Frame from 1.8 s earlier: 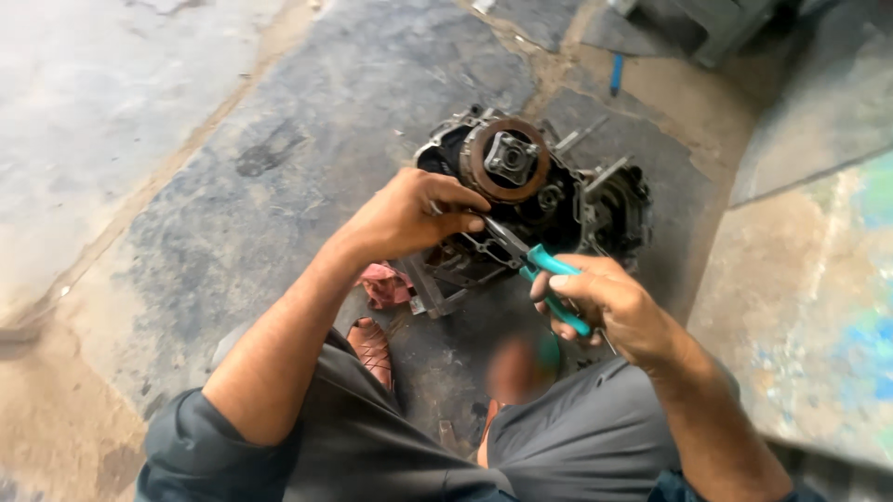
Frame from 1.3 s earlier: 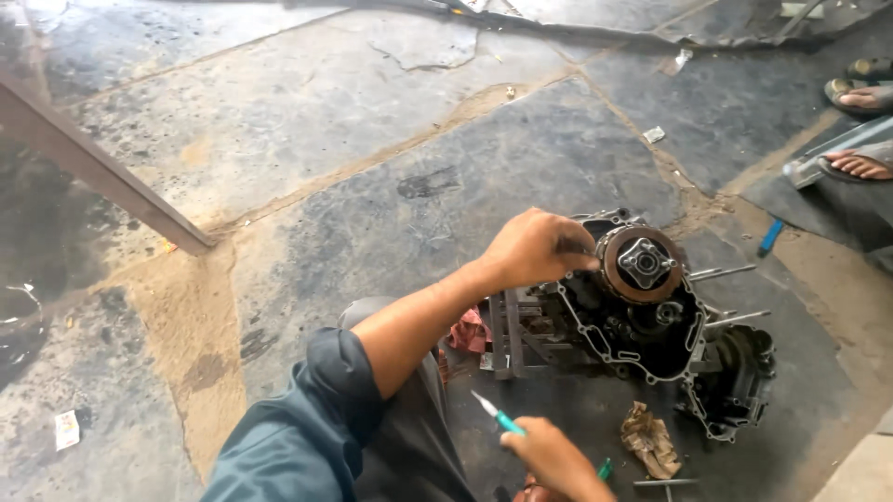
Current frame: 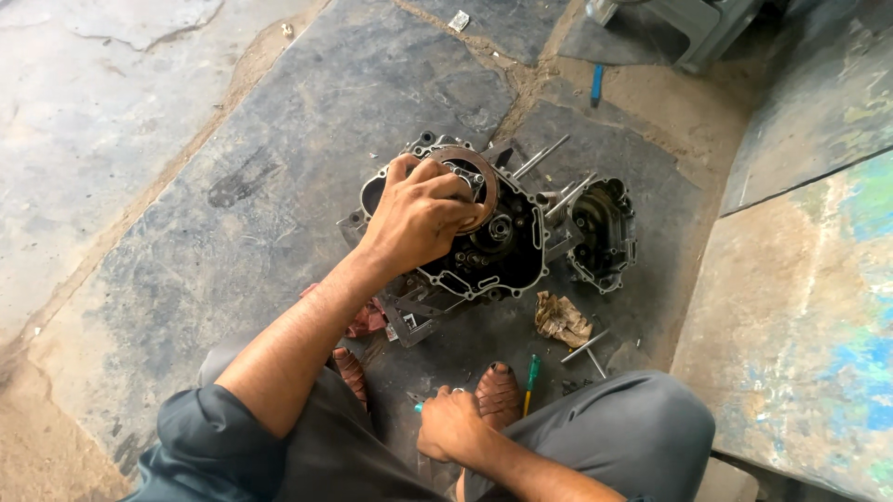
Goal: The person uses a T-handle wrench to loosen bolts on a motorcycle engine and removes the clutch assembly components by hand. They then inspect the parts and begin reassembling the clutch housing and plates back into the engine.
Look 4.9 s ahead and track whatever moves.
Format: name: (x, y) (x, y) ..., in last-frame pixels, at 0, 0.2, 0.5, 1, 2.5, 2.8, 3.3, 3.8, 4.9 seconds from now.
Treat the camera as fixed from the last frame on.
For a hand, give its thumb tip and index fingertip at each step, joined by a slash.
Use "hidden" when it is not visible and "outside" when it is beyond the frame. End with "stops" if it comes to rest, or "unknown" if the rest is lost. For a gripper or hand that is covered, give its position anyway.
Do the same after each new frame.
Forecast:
teal-handled needle-nose pliers: (420, 407) (420, 408) (420, 406) (420, 408) (445, 436) (428, 418) (432, 438) (432, 436) (443, 450)
left hand: (465, 219)/(479, 212) (467, 219)/(479, 209) (473, 217)/(480, 208) (479, 220)/(484, 184) (327, 308)/(296, 283) (302, 328)/(290, 314) (461, 205)/(451, 186) (459, 186)/(463, 177) (452, 198)/(469, 154)
right hand: (431, 433)/(443, 421) (432, 434)/(444, 420) (431, 432)/(443, 418) (432, 435)/(445, 420) (444, 452)/(466, 436) (431, 437)/(453, 426) (434, 458)/(458, 447) (438, 459)/(459, 448) (445, 468)/(465, 456)

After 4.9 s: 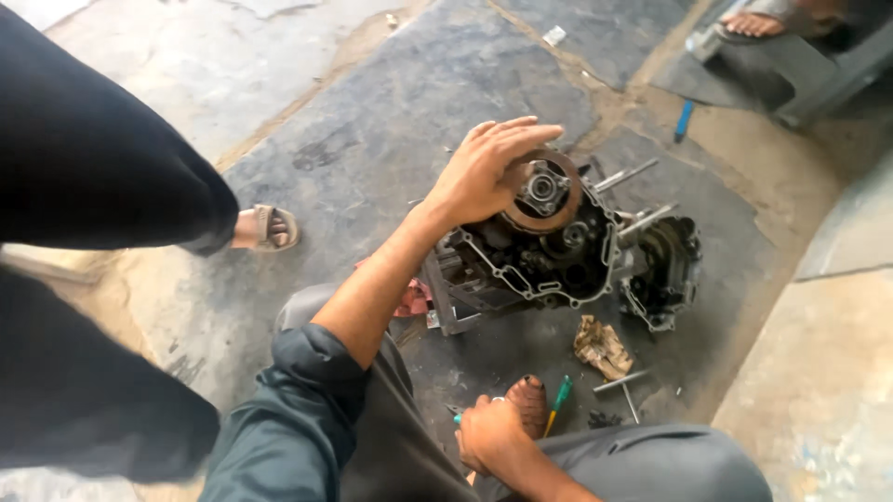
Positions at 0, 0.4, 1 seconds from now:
left hand: (527, 165)/(553, 124) (349, 211)/(348, 197) (324, 232)/(323, 225)

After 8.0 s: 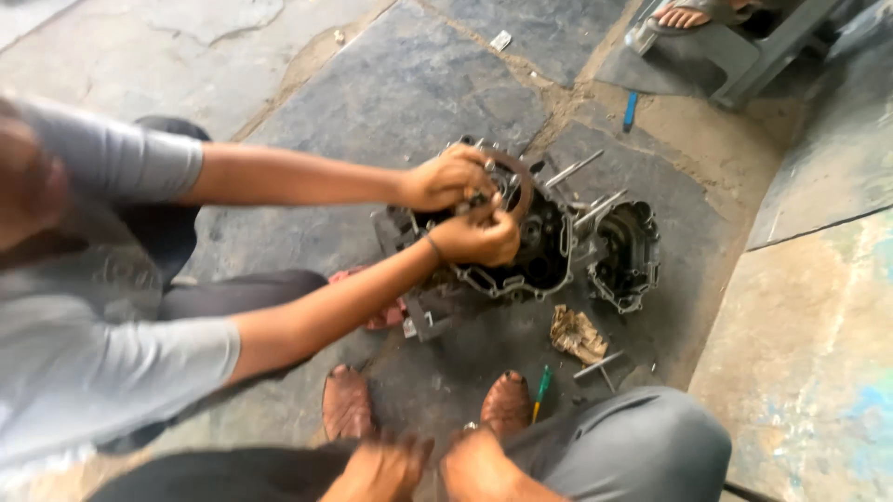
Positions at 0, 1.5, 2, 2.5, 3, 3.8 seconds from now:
left hand: outside/(422, 452) (514, 243)/(506, 240) (519, 244)/(507, 236) (515, 234)/(504, 227) (506, 249)/(494, 236) (440, 436)/(443, 418)

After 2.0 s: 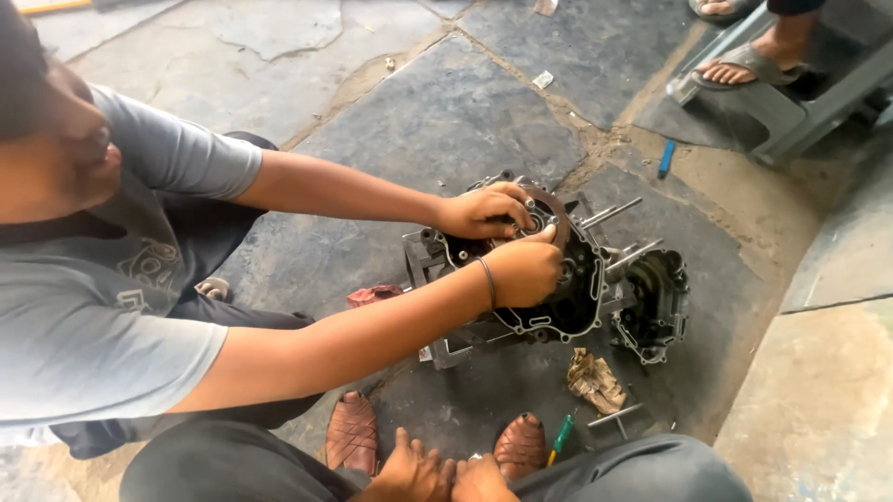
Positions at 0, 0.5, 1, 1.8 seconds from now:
left hand: (540, 284)/(528, 275) (537, 274)/(527, 266) (526, 288)/(515, 274) (439, 471)/(443, 453)

